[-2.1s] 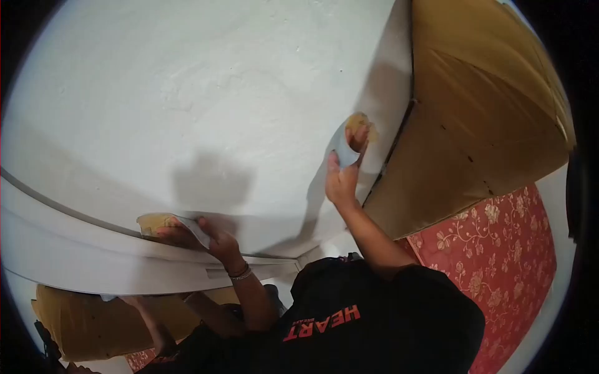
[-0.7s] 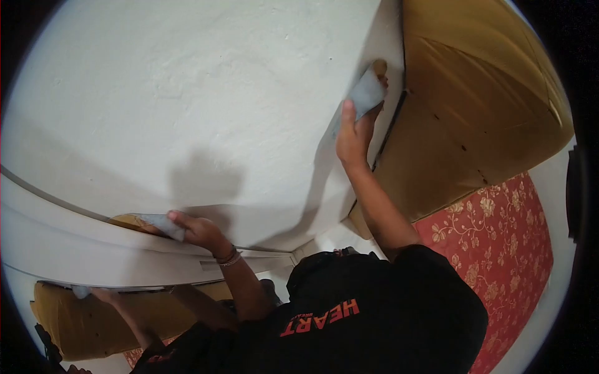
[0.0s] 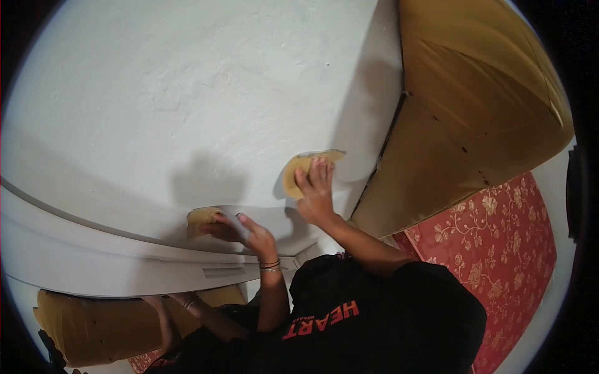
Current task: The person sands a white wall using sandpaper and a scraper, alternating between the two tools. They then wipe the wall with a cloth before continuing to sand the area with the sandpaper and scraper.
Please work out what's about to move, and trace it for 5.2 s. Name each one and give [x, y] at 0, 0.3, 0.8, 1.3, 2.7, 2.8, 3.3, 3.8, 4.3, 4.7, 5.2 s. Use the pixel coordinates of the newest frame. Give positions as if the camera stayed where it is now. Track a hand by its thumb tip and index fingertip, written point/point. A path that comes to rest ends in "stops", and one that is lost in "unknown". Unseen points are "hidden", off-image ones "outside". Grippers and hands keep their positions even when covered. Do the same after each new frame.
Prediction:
grey and yellow sandpaper sheet: [307, 170] [362, 104] [333, 129] [318, 141] [284, 144] [272, 199] [295, 185] [297, 186] [293, 188] [301, 185] [301, 191]
grey and yellow sandpaper sheet: [213, 223] [186, 236] [203, 227] [190, 233] [195, 232] [198, 235] stops
left hand: [240, 216]/[210, 217] [208, 224]/[215, 219] [223, 217]/[203, 222] [211, 221]/[193, 226] [217, 220]/[197, 224] [217, 223]/[194, 229] stops
right hand: [296, 189]/[292, 166] [334, 124]/[366, 105] [307, 149]/[338, 122] [287, 165]/[304, 136] [260, 175]/[261, 144] [273, 217]/[255, 206] [288, 206]/[275, 188] [292, 208]/[283, 186] [292, 209]/[280, 187] [297, 202]/[292, 180] [298, 209]/[290, 189]

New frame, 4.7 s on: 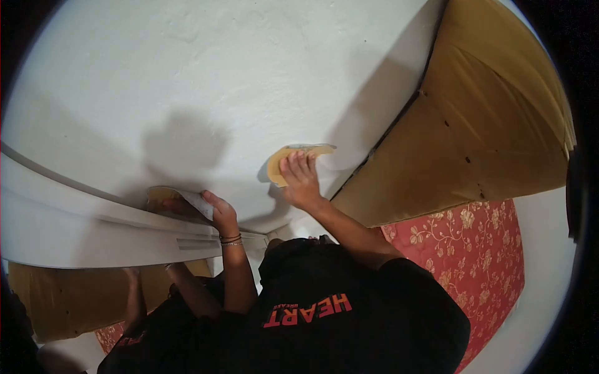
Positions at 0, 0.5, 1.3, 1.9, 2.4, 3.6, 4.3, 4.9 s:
grey and yellow sandpaper sheet: [294, 162] [292, 168] [298, 123] [274, 160] [275, 138] [248, 156] [320, 99] [333, 196]
grey and yellow sandpaper sheet: [179, 203] [181, 203] hidden hidden [181, 202] [178, 199] [180, 201] [316, 203]
right hand: [287, 179]/[286, 155] [285, 187]/[282, 164] [270, 152]/[279, 121] [268, 181]/[255, 160] [262, 164]/[251, 136] [250, 181]/[230, 159] [283, 131]/[293, 99] [336, 194]/[329, 185]

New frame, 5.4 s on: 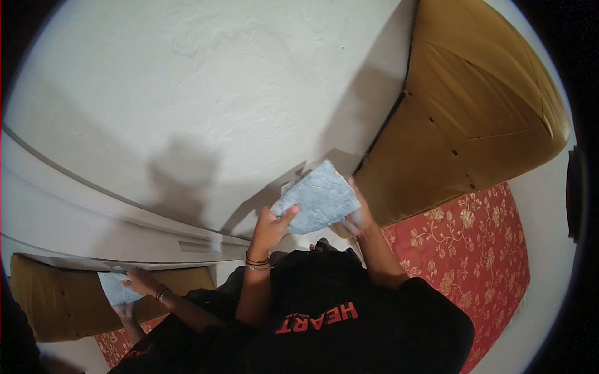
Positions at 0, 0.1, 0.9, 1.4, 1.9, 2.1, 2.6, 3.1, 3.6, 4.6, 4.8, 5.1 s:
grey and yellow sandpaper sheet: [326, 206] [309, 212] [296, 226] [350, 181] [281, 169] [288, 148] [303, 121] [282, 134] [273, 164] [278, 178] [282, 137] [279, 157]
grey and yellow sandpaper sheet: [314, 197] [297, 192] [283, 230] [233, 201] [210, 188] [213, 189] [217, 192] stops
left hand: [297, 209]/[298, 208] [286, 204]/[287, 205] [277, 221]/[264, 222] [232, 212]/[196, 181] [204, 202]/[197, 197] [206, 199]/[200, 195] stops
right hand: [349, 179]/[326, 181] [364, 171]/[334, 178] [315, 203]/[307, 207] [351, 173]/[346, 172] [283, 162]/[285, 165] [292, 134]/[292, 140] [304, 111]/[305, 120] [279, 126]/[286, 137] [270, 158]/[288, 162] [270, 175]/[286, 181] [281, 121]/[290, 137] [274, 150]/[284, 159]

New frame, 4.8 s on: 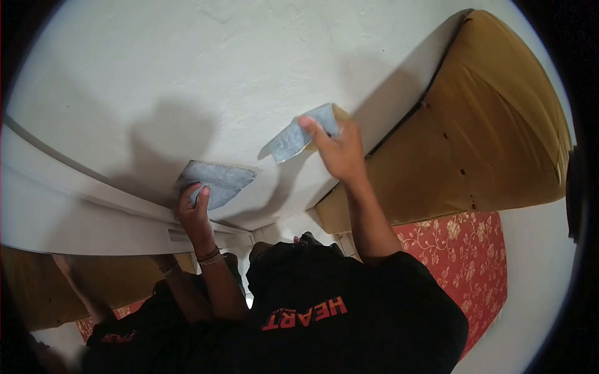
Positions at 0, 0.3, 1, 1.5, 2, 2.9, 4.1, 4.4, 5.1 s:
grey and yellow sandpaper sheet: [301, 134] [291, 153] [276, 175] [276, 180] [282, 174] [281, 179] [292, 151] [309, 190] [297, 186]
grey and yellow sandpaper sheet: [215, 182] [216, 182] [215, 182] [215, 183] [215, 183] [216, 183] [217, 184] [250, 191] [277, 212]
left hand: [205, 189]/[199, 185] [205, 188]/[200, 184] [205, 188]/[200, 184] [207, 190]/[201, 185] [206, 188]/[202, 185] [205, 188]/[199, 185] [207, 188]/[203, 185] [237, 193]/[236, 189] [266, 208]/[267, 207]
right hand: [304, 116]/[308, 134] [288, 145]/[295, 155] [275, 164]/[282, 166] [277, 174]/[283, 174] [285, 166]/[290, 168] [281, 175]/[285, 175] [295, 142]/[298, 146] [312, 183]/[310, 182] [317, 208]/[303, 193]

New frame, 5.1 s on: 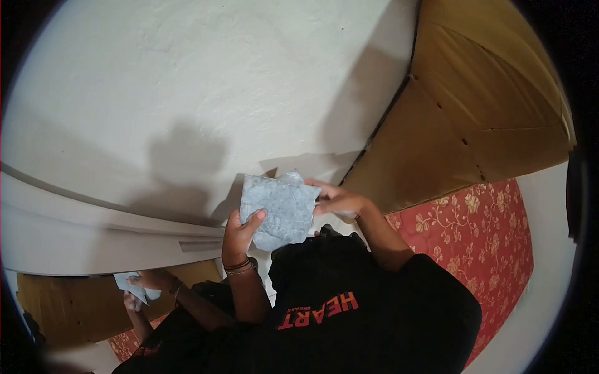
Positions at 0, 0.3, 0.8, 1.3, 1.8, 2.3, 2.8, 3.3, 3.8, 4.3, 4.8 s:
grey and yellow sandpaper sheet: [292, 183] [294, 196] [339, 189] [233, 216] [236, 221] [241, 218] [264, 210] [272, 205] [274, 203] [283, 192] [287, 194]
grey and yellow sandpaper sheet: [277, 211] [277, 216] [167, 189] [176, 192] [181, 194] stops
left hand: [265, 209]/[267, 208] [263, 210]/[265, 211] [159, 220]/[156, 214] [154, 220]/[155, 210] [155, 219]/[161, 209] [148, 224]/[151, 213] [160, 220]/[156, 214] [161, 217]/[158, 202] [163, 216]/[165, 204] [166, 213]/[162, 201] [167, 214]/[168, 202]
right hand: [315, 202]/[301, 188] [300, 232]/[288, 223] [335, 189]/[337, 194] [230, 221]/[243, 222] [241, 223]/[243, 219] [238, 216]/[252, 220] [252, 211]/[259, 211] [262, 202]/[273, 207] [273, 194]/[285, 201] [285, 182]/[297, 190] [288, 187]/[296, 191]

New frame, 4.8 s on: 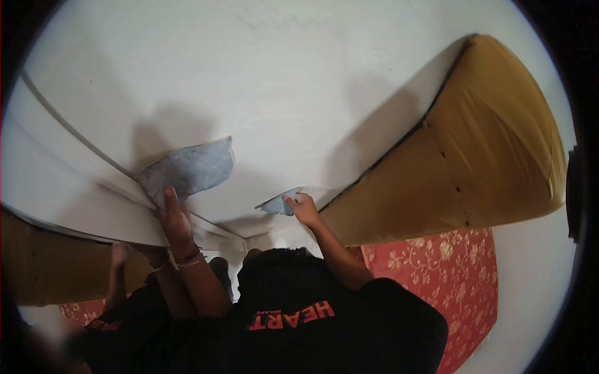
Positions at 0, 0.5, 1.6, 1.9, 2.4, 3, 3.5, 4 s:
grey and yellow sandpaper sheet: [280, 203] [322, 195] [353, 121] [319, 140] [295, 159] [360, 118] [384, 77] [352, 66]
grey and yellow sandpaper sheet: [186, 171] [190, 171] [217, 164] [183, 170] [178, 177] [144, 177] [152, 184] [151, 188]
left hand: [163, 190]/[166, 179] [167, 188]/[162, 175] [223, 171]/[199, 154] [231, 185]/[200, 172] [195, 160]/[157, 166] [161, 162]/[149, 155] [171, 164]/[155, 158] [172, 166]/[162, 157]
right hand: [283, 196]/[289, 202] [315, 198]/[319, 194] [316, 137]/[347, 116] [292, 154]/[306, 130] [284, 172]/[289, 148] [323, 133]/[351, 110] [338, 99]/[377, 65] [309, 101]/[348, 55]

